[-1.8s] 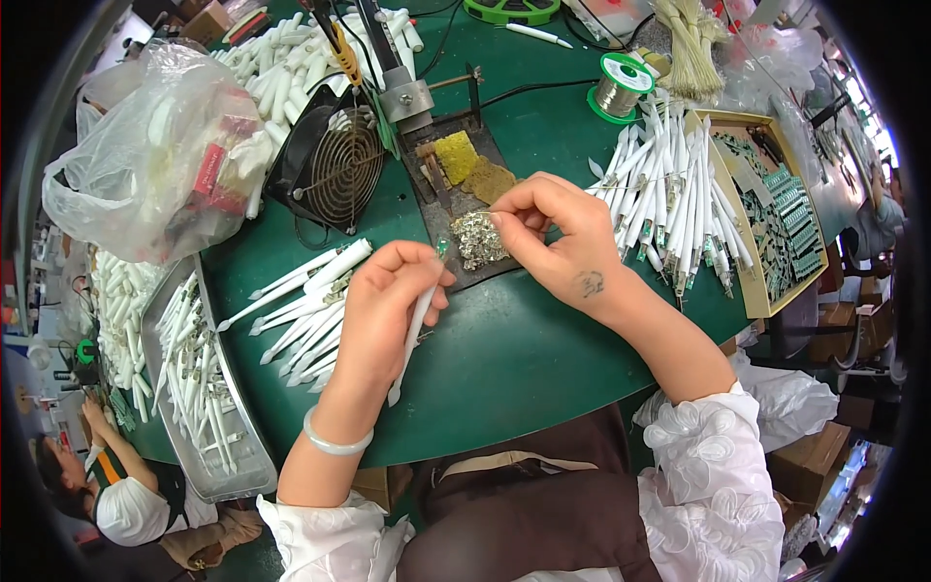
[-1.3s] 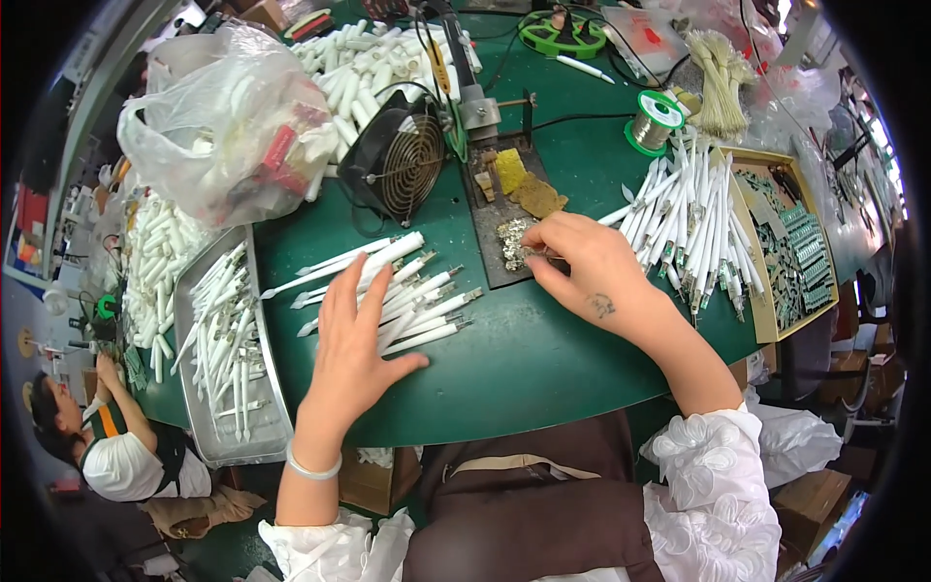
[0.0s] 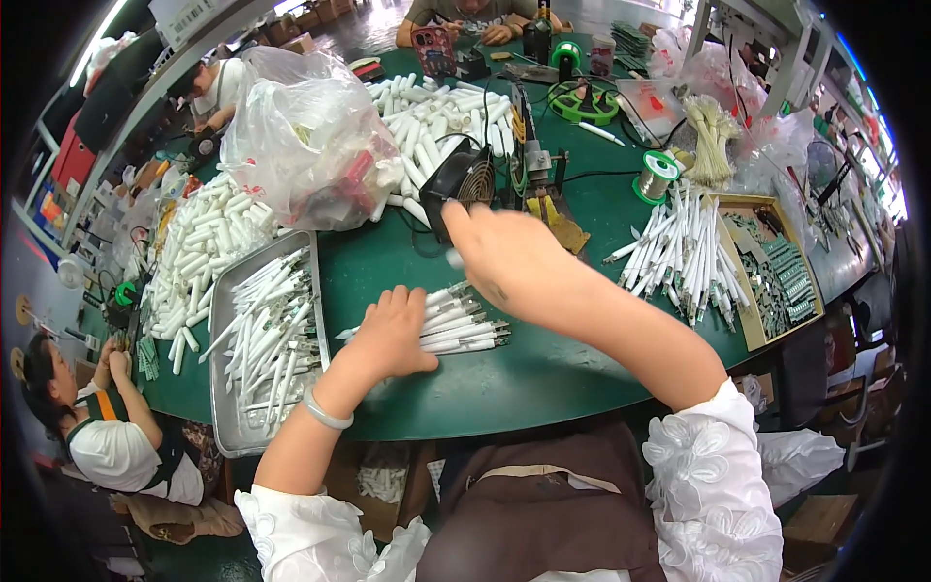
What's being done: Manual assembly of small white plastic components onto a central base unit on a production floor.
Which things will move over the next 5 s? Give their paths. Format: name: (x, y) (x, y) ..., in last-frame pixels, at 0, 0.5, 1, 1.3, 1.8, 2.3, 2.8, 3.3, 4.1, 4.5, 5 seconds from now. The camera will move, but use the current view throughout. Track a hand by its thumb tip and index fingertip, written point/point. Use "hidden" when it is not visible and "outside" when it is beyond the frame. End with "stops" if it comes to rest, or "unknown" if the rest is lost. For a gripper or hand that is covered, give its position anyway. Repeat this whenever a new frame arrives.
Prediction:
small bunch of white LED candle sticks: (439, 322) (447, 328) (450, 321) (274, 271) (259, 288) (275, 279) hidden hidden hidden hidden hidden
large bunch of white LED candle sticks: (684, 250) (684, 250) (684, 250) (684, 250) (684, 250) (684, 250) (684, 250) (696, 249) (688, 261) (703, 265) (725, 281)
left hand: (422, 359)/(417, 295) (435, 352)/(429, 318) (437, 333)/(439, 319) (267, 303)/(266, 274) (264, 302)/(263, 290) (249, 298)/(256, 270) (328, 296)/(331, 260) (668, 266)/(665, 236) (683, 229)/(682, 242) (708, 238)/(701, 243) (717, 256)/(711, 251)
right hand: (479, 263)/(465, 231) (399, 104)/(407, 93) (374, 145)/(378, 101) (443, 168)/(434, 112) (572, 287)/(564, 243) (652, 348)/(649, 329) (683, 242)/(699, 231) (692, 251)/(718, 247) (688, 226)/(682, 237) (713, 242)/(699, 246) (736, 260)/(719, 248)

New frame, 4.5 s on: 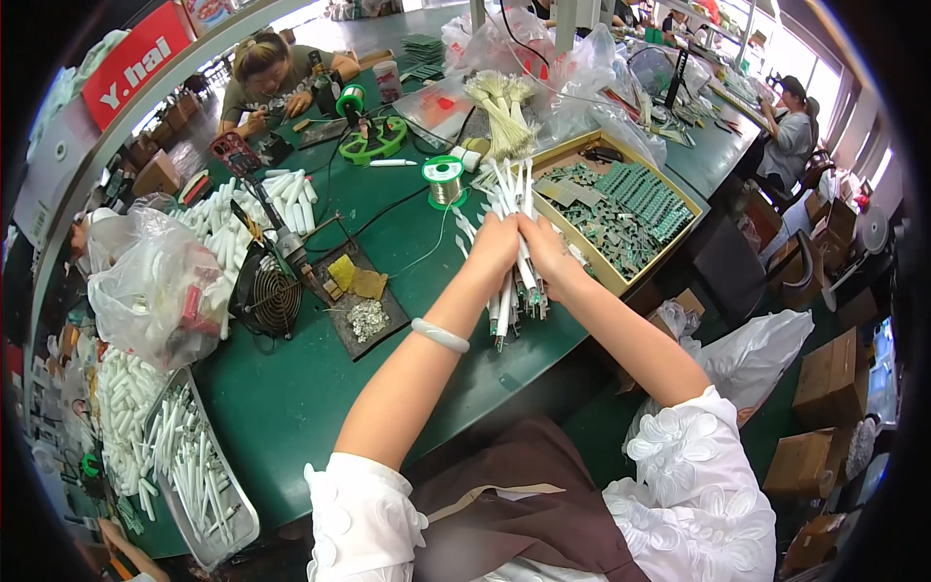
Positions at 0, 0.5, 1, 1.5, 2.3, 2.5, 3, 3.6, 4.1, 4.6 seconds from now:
large bunch of white LED candle sticks: (515, 244) (526, 254) (375, 387) (362, 395) (350, 401) (353, 404) (346, 409) (355, 399) (353, 371) (353, 371)
white LED candle stick: hidden hidden hidden hidden hidden hidden hidden (341, 441) (327, 428) (327, 421)
left hand: (512, 214)/(513, 221) (516, 231)/(515, 227) (388, 394)/(371, 372) (343, 387)/(345, 360) (341, 423)/(371, 404) (365, 460)/(375, 452) (346, 470)/(333, 455) (363, 458)/(355, 446) (334, 435)/(324, 424) (335, 426)/(325, 414)
right hand: (521, 215)/(516, 224) (532, 227)/(519, 221) (393, 391)/(362, 359) (394, 407)/(335, 371) (409, 414)/(355, 375) (409, 413)/(347, 382) (427, 421)/(355, 382) (411, 431)/(369, 385) (417, 405)/(386, 376) (412, 407)/(391, 398)

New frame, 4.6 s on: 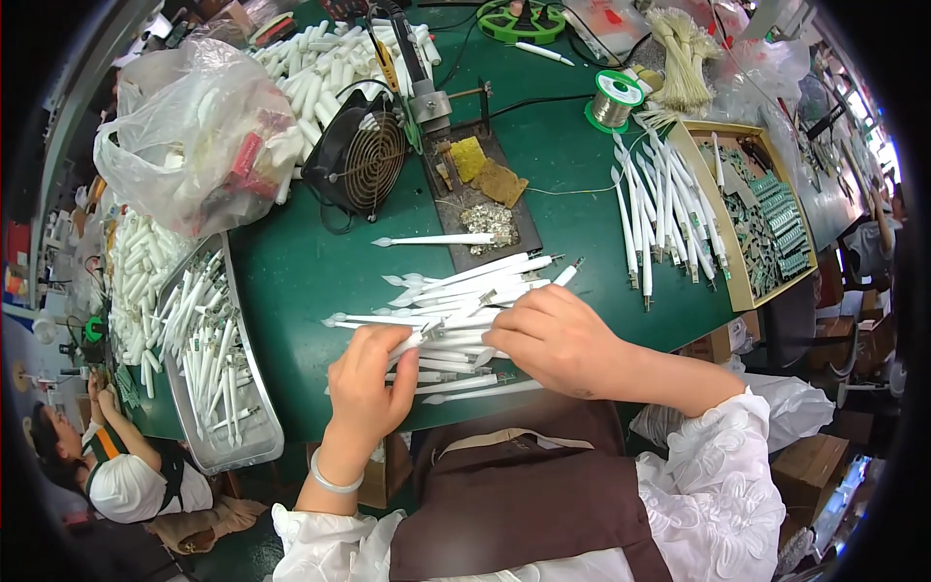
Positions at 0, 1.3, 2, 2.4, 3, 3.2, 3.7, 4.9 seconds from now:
white LED candle stick: (404, 345) (411, 260) (394, 274) (413, 297) (485, 321) (477, 315) hidden (450, 307)
thin solder wire: (567, 192) (572, 203) (585, 203) (565, 171) (562, 247) (572, 244) (603, 283) hidden
left hand: (411, 351)/(406, 337) (428, 259)/(427, 237) (411, 276)/(407, 261) (431, 295)/(430, 278) (506, 326)/(500, 301) (499, 308)/(495, 289) (488, 356)/(514, 341) (465, 305)/(473, 291)
right hand: (516, 355)/(497, 340) (592, 211)/(588, 200) (607, 201)/(608, 193) (580, 174)/(574, 166) (579, 244)/(574, 239) (586, 248)/(584, 243) (530, 233)/(532, 181) (519, 254)/(511, 250)

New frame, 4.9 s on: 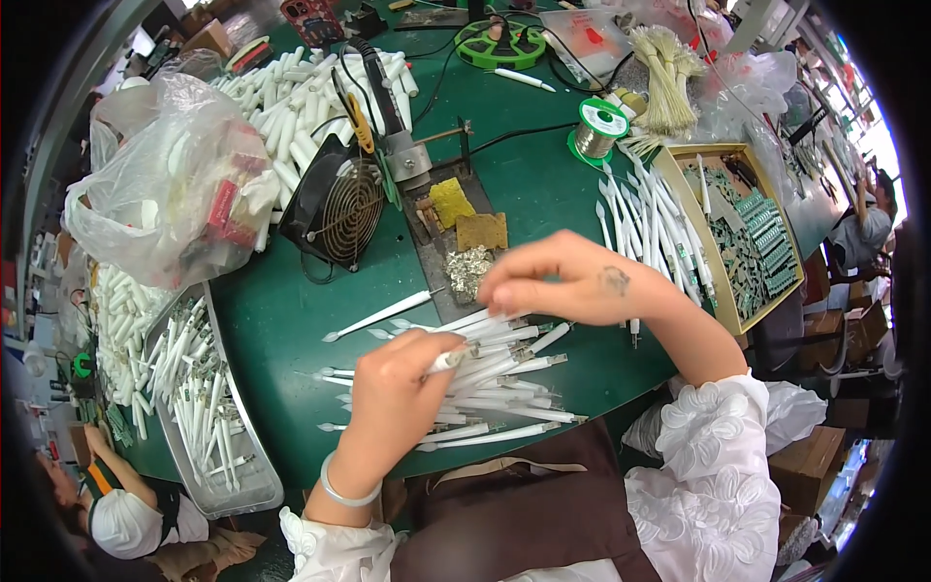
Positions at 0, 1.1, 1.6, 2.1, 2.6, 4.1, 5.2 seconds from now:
white LED candle stick: (438, 364) (445, 322) (446, 317) (448, 323) (442, 307) (440, 286) (418, 293)
thin solder wire: hidden (466, 300) (471, 306) (474, 316) (489, 269) (470, 270) (472, 263)
left hand: (452, 361)/(460, 347) (459, 326)/(461, 328) (455, 319)/(455, 314) (457, 316)/(456, 320) (443, 306)/(448, 312) (440, 284)/(442, 289) (427, 270)/(429, 275)
right hand: (505, 310)/(496, 303) (473, 307)/(467, 290) (483, 306)/(476, 297) (482, 312)/(472, 306) (495, 279)/(501, 271) (481, 275)/(483, 273) (479, 269)/(480, 264)

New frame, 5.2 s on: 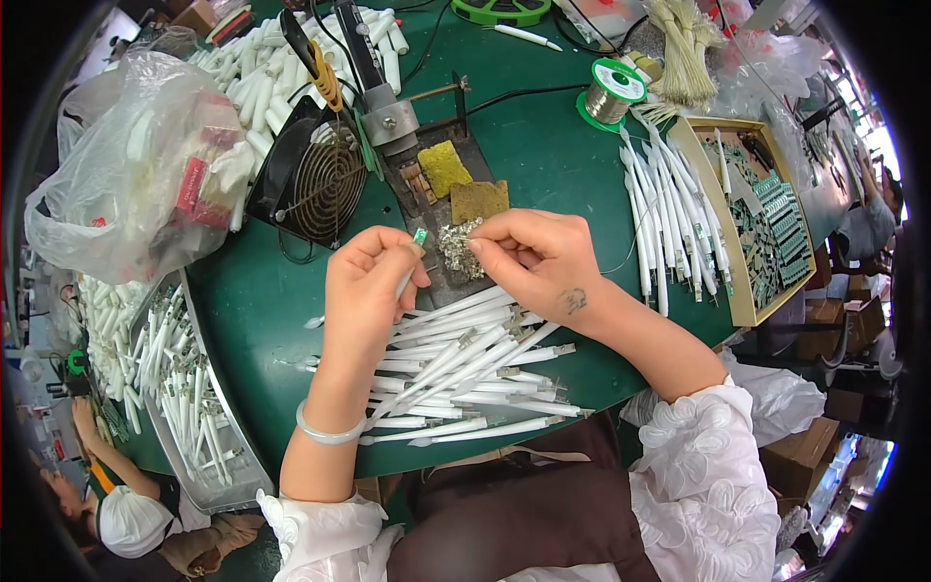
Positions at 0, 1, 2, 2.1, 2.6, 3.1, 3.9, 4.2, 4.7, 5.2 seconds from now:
white LED candle stick: (404, 279) (268, 291) (285, 288) stops
white LED candle stick: (316, 322) (316, 322) (426, 310) (426, 309) (428, 305) (432, 309) (431, 294) (432, 275) (433, 255) (428, 260)
thin solder wire: (468, 239) (496, 229) (463, 288) (463, 287) (462, 289) (458, 294) (456, 274) (464, 259) (459, 244) (458, 247)
left hand: (416, 248)/(418, 254) (343, 291)/(338, 276) (437, 305)/(435, 294) (436, 305)/(436, 295) (443, 304)/(439, 296) (436, 299)/(438, 300) (432, 291)/(432, 292) (433, 270)/(433, 273) (432, 254)/(434, 256) (428, 257)/(429, 260)
right hand: (476, 247)/(477, 242) (509, 236)/(508, 233) (473, 291)/(462, 286) (473, 292)/(462, 285) (471, 302)/(455, 285) (472, 293)/(458, 286) (471, 290)/(470, 276) (473, 265)/(479, 256) (467, 252)/(471, 244) (468, 257)/(471, 250)

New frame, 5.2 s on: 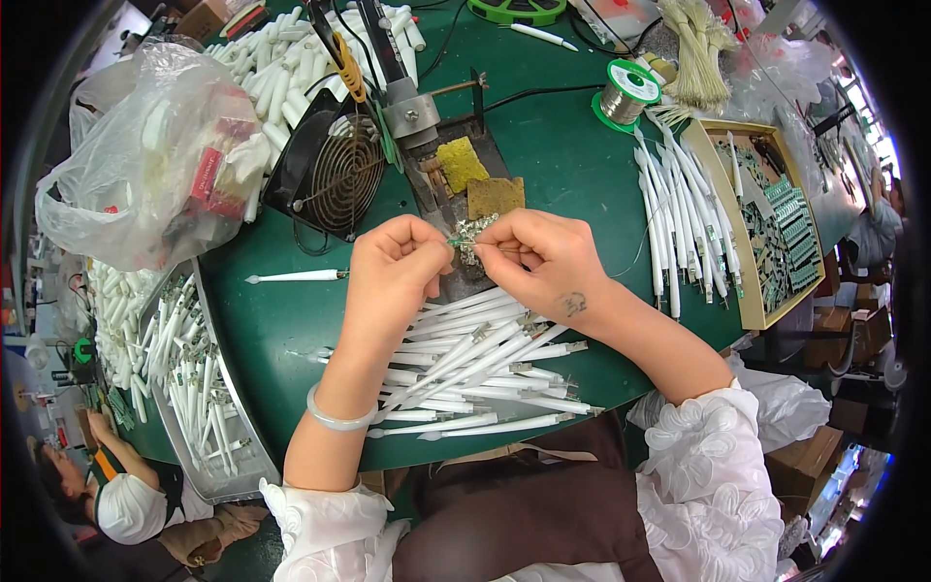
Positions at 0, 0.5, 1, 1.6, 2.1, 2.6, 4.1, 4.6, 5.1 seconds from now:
white LED candle stick: (445, 252) (446, 246) (419, 250) (376, 286) (306, 299) stops
white LED candle stick: hidden hidden hidden hidden (447, 338) (449, 300) (343, 336) (337, 290) (338, 294)
thin solder wire: (474, 242) (475, 235) (494, 225) (488, 253) (479, 295) (481, 269) (473, 269) (478, 245) (478, 236)
left hand: (444, 251)/(445, 254) (444, 243)/(446, 247) (420, 247)/(421, 250) (386, 288)/(383, 288) (452, 339)/(446, 320) (446, 303)/(451, 300) (462, 290)/(461, 294) (450, 256)/(448, 258) (448, 246)/(447, 248)
right hand: (483, 251)/(487, 244) (484, 247)/(488, 238) (502, 235)/(506, 232) (499, 265)/(500, 252) (485, 316)/(488, 305) (482, 287)/(486, 278) (487, 280)/(488, 272) (487, 256)/(498, 249) (482, 246)/(492, 239)

